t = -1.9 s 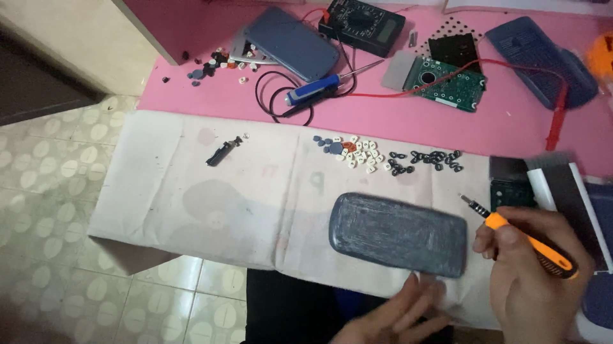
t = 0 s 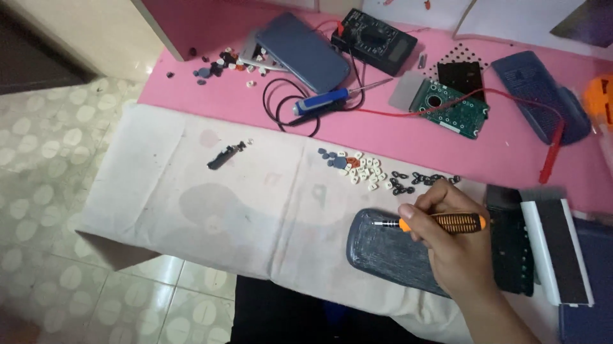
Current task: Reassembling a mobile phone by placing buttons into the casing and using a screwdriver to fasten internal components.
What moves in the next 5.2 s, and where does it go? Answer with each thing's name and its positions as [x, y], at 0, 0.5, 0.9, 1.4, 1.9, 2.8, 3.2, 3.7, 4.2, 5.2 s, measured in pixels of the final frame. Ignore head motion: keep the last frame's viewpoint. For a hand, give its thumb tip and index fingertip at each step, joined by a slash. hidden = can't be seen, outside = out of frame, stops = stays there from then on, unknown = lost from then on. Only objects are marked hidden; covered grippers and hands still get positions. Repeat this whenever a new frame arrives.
orange and black screwdriver: [433, 224] [436, 219] [433, 229] [417, 232] [415, 223] [421, 221] [420, 222] [420, 220] [420, 217] [417, 227]
scratched gray-blue casing: [404, 250] [404, 250] [404, 250] [391, 250] [388, 243] [391, 240] [391, 241] [391, 242] [391, 241] [388, 245]
right hand: [404, 208]/[419, 221] [407, 207]/[414, 216] [397, 212]/[408, 218] [384, 208]/[401, 225] [384, 206]/[398, 227] [386, 204]/[400, 228] [387, 203]/[399, 228] [385, 203]/[399, 228] [386, 199]/[400, 224] [384, 213]/[405, 234]

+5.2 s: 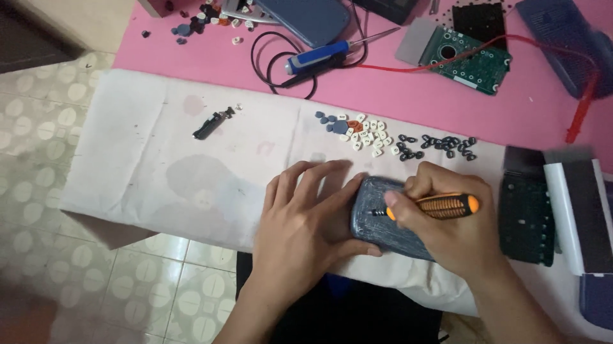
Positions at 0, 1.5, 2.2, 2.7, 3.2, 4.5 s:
right hand: [391, 191]/[415, 214] [376, 203]/[411, 223] [376, 202]/[408, 222] [375, 202]/[408, 223] [375, 203]/[405, 222] [382, 204]/[417, 224]

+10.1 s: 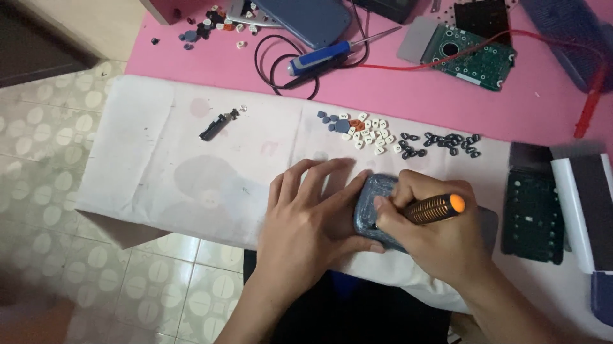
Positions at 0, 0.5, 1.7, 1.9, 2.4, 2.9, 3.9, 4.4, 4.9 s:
orange and black screwdriver: [422, 212] [421, 210] [435, 208] [435, 208] [434, 208] [432, 209] [435, 214] stops
right hand: [378, 200]/[416, 219] [378, 199]/[416, 219] [390, 195]/[412, 218] stops

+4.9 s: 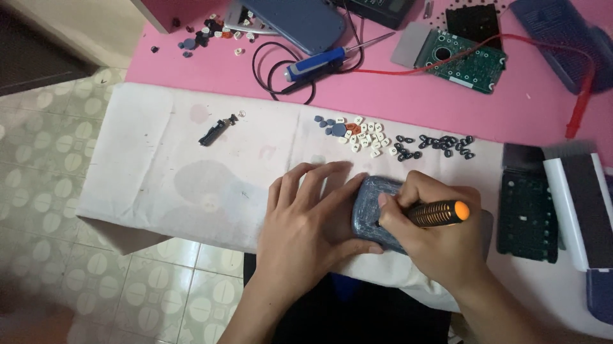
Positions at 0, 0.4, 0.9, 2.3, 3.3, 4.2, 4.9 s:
orange and black screwdriver: [427, 215] [425, 211] [425, 211] [423, 221] [431, 236] [438, 235] [434, 238]
scratched gray-blue casing: [385, 228] [384, 228] [386, 230] [382, 230] [384, 212] [391, 209] [389, 210]
left hand: [383, 249]/[362, 175] [392, 258]/[370, 170] [395, 254]/[375, 169] [394, 253]/[374, 170] [393, 256]/[370, 176] [393, 255]/[373, 174] [393, 253]/[375, 173]
right hand: [384, 196]/[406, 221] [381, 196]/[407, 221] [383, 196]/[408, 220] [384, 199]/[408, 223] [381, 225]/[404, 232] stops

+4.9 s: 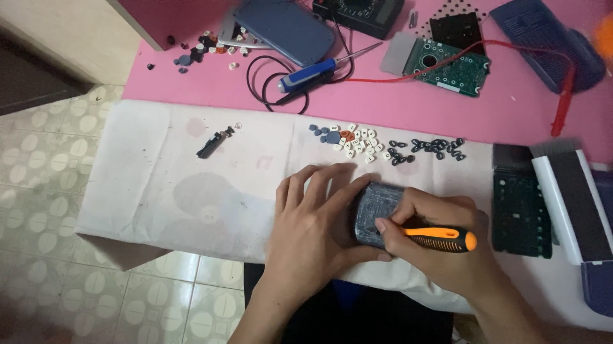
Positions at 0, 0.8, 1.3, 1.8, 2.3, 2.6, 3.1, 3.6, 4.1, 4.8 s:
orange and black screwdriver: [431, 237] [431, 237] [434, 239] [435, 240] [443, 240] [442, 237] [442, 240] [447, 242] [445, 245] [462, 251]
scratched gray-blue casing: [387, 211] [387, 210] [385, 210] [387, 208] [391, 209] [392, 207] [393, 207] [395, 208] [395, 208] [407, 215]
right hand: [378, 223]/[400, 234] [376, 223]/[400, 234] [386, 219]/[409, 235] [385, 220]/[409, 234] [394, 218]/[421, 235] [390, 215]/[413, 233] [391, 216]/[414, 232] [394, 216]/[418, 234] [396, 218]/[419, 235] [408, 225]/[435, 244]

